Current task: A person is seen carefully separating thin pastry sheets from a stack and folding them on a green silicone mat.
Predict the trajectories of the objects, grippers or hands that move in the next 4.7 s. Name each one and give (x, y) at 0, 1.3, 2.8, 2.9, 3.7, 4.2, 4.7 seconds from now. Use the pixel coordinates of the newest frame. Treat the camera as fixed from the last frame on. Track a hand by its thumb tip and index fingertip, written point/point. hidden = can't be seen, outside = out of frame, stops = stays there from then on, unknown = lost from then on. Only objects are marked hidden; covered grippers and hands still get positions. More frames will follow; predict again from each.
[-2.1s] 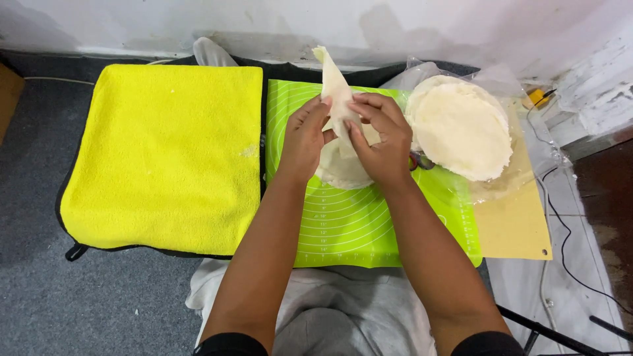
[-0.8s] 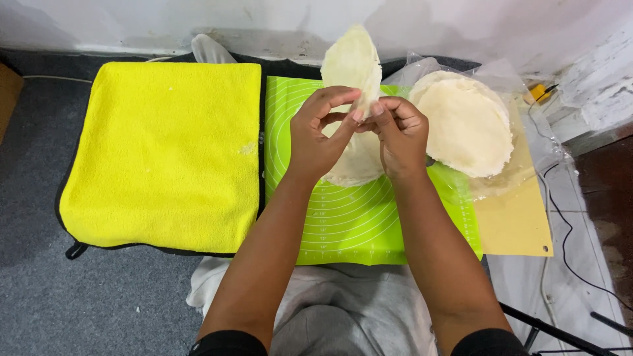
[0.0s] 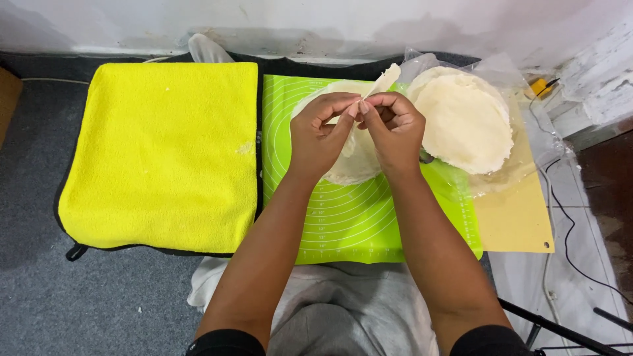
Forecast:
left hand: (352, 108)/(357, 97) (354, 109)/(353, 95) (360, 113)/(365, 92) (354, 109)/(365, 91) (366, 109)/(362, 105) (362, 110)/(359, 109) (364, 110)/(361, 113)
right hand: (363, 104)/(367, 102) (396, 92)/(385, 96) (371, 109)/(387, 74) (388, 106)/(389, 89) (373, 106)/(376, 108) (370, 102)/(371, 101) (376, 105)/(371, 107)

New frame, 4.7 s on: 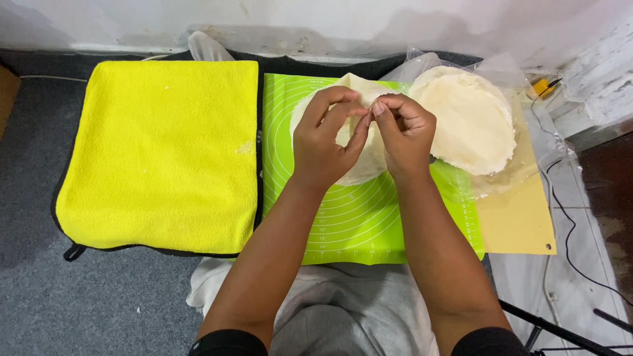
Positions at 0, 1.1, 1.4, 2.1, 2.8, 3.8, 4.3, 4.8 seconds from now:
left hand: (366, 110)/(362, 113) (363, 114)/(363, 108) (365, 117)/(364, 112) (349, 106)/(349, 100) (362, 110)/(365, 95) (361, 113)/(361, 108) (358, 111)/(361, 103) (357, 112)/(359, 108)
right hand: (377, 105)/(373, 107) (369, 105)/(376, 101) (376, 102)/(378, 91) (369, 101)/(374, 97) (379, 100)/(373, 102) (372, 106)/(368, 111) stops

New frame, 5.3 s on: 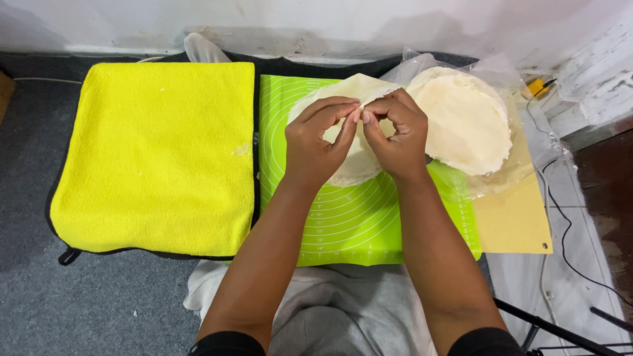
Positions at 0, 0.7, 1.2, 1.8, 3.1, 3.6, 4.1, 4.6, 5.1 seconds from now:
thin round pastry sheet: (360, 112) (358, 112) (361, 103) (363, 106) (363, 117) (365, 117) (349, 101) (329, 104) (337, 96)
left hand: (355, 113)/(357, 109) (342, 103)/(348, 102) (361, 109)/(352, 86) (357, 111)/(362, 99) (358, 113)/(361, 109) (356, 115)/(356, 110) (338, 103)/(324, 78) (275, 102)/(317, 88) (302, 95)/(309, 81)
right hand: (367, 110)/(361, 114) (371, 108)/(366, 113) (363, 111)/(368, 119) (367, 118)/(370, 120) (377, 108)/(381, 96) (384, 101)/(385, 93) (365, 108)/(343, 95) (325, 130)/(302, 136) (334, 130)/(314, 134)

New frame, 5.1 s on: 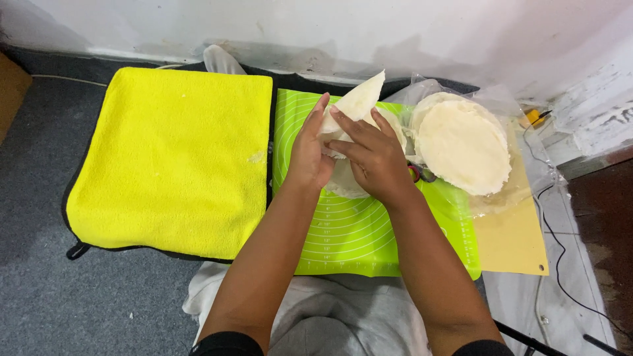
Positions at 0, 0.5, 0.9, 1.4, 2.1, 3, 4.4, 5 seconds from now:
thin round pastry sheet: (349, 111) (338, 105) (347, 114) (358, 123) (353, 117) (355, 123) (356, 128) (355, 116)
left hand: (315, 108)/(322, 95) (302, 108)/(318, 103) (360, 122)/(340, 92) (360, 127)/(359, 107) (360, 135)/(356, 109) (346, 121)/(348, 106) (350, 121)/(351, 104) (357, 124)/(358, 109)
right hand: (345, 143)/(326, 145) (358, 131)/(335, 125) (357, 136)/(362, 123) (367, 123)/(364, 118) (363, 125)/(360, 122) (371, 123)/(365, 119) (368, 123)/(368, 116) (367, 121)/(360, 98)

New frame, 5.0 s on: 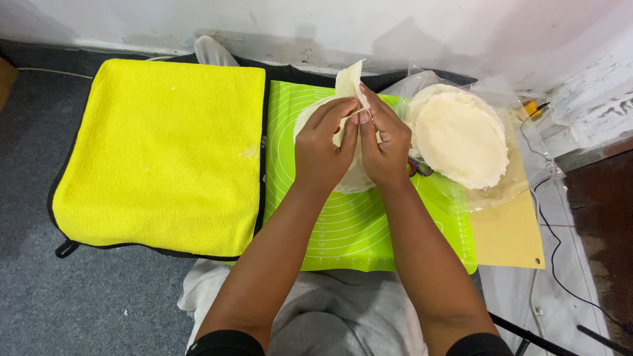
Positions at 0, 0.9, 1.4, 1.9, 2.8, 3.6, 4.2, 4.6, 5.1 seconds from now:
thin round pastry sheet: (354, 109) (354, 113) (361, 118) (365, 127) (360, 118) (344, 131) (355, 126) stops
left hand: (356, 117)/(357, 101) (353, 109)/(349, 92) (356, 115)/(358, 103) (349, 109)/(353, 97) (358, 114)/(358, 92) (335, 100)/(338, 92) (359, 113)/(358, 101) (351, 110)/(354, 108) (350, 107)/(352, 102)
right hand: (366, 114)/(359, 90) (364, 114)/(354, 97) (371, 113)/(370, 97) (393, 105)/(385, 95) (362, 120)/(362, 103) (361, 119)/(354, 119) (364, 114)/(358, 114) stops

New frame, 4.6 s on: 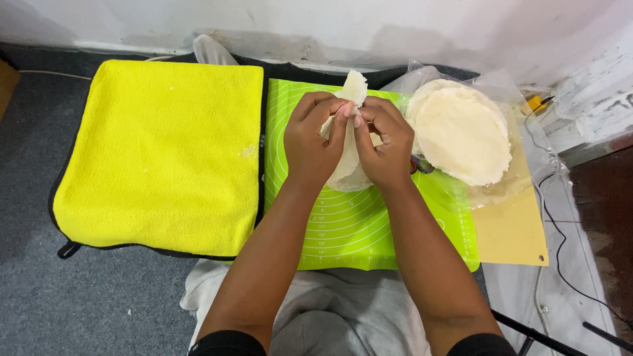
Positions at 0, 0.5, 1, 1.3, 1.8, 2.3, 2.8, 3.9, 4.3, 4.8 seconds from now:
right hand: (361, 115)/(353, 116) (360, 114)/(355, 113) (365, 114)/(359, 110) (359, 114)/(358, 114) (359, 114)/(355, 116) (359, 114)/(355, 113) (361, 114)/(359, 108) (364, 115)/(359, 116) (362, 114)/(360, 111) (366, 107)/(362, 105)

